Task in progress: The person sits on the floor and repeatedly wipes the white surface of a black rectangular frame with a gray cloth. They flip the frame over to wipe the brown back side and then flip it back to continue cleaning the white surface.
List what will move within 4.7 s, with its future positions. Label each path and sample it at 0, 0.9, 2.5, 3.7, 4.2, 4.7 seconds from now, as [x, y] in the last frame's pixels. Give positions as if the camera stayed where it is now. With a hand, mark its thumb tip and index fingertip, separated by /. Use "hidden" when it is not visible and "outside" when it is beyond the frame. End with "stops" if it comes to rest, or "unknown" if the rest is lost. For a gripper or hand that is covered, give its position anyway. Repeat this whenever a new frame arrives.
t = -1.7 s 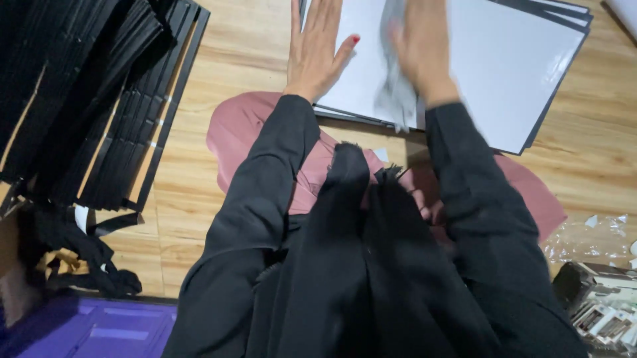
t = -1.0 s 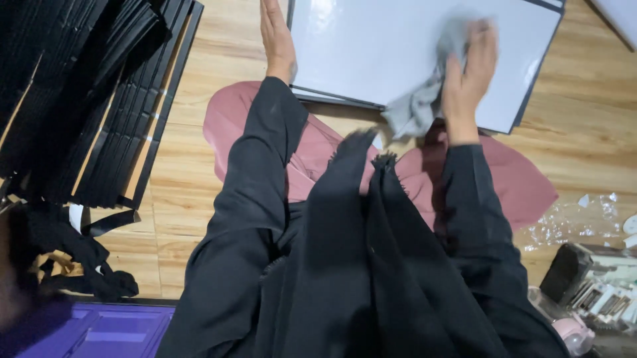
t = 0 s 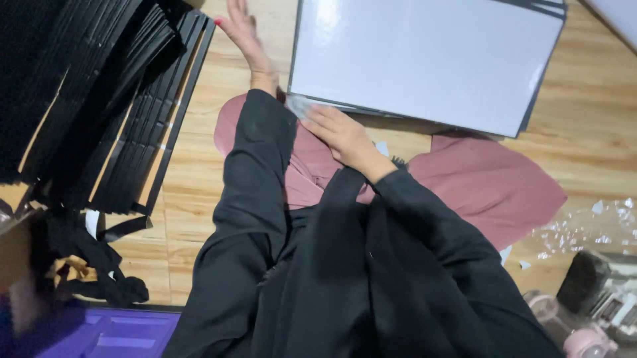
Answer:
gray cloth: [302, 107] [475, 77] [553, 122] [463, 108] [438, 83] [436, 45]
left hand: [220, 27]/outside [387, 37]/outside [336, 46]/[324, 13] [333, 57]/[303, 11] [402, 47]/[399, 13] [401, 70]/[388, 1]
right hand: [320, 132]/[306, 116] [508, 27]/[531, 10] [566, 106]/[573, 112] [456, 105]/[488, 78] [391, 106]/[421, 70] [393, 62]/[397, 15]

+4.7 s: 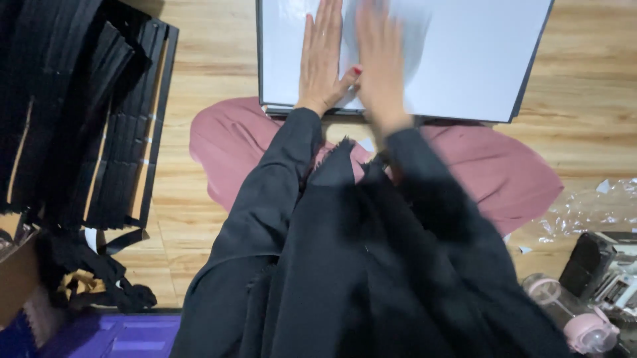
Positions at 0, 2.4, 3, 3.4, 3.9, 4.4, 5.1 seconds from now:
gray cloth: [403, 40] hidden [519, 118] [476, 104] [270, 29] [328, 164] [541, 146]
left hand: [362, 75]/[341, 1] [373, 63]/[342, 1] [347, 62]/[321, 21] [249, 43]/[235, 25] [219, 49]/[238, 26] [211, 49]/[244, 30] [257, 39]/[245, 28]

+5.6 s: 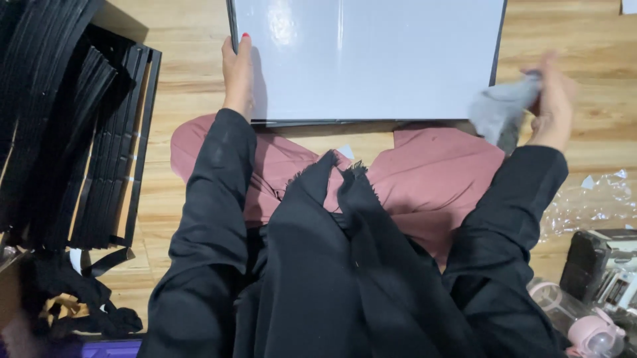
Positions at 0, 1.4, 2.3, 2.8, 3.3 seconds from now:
gray cloth: [503, 107] [535, 204] stops
stack of black-edged white panels: [366, 52] [397, 60] [398, 74] [379, 52] [366, 55]
left hand: [244, 37]/[227, 37] [225, 96]/[205, 71] [238, 67]/[222, 32] [233, 82]/[215, 54] [252, 78]/[241, 78]
right hand: [555, 55]/[537, 69] [549, 86]/[573, 77] [541, 115]/[571, 87] [482, 93]/[506, 71] [485, 82]/[503, 50]

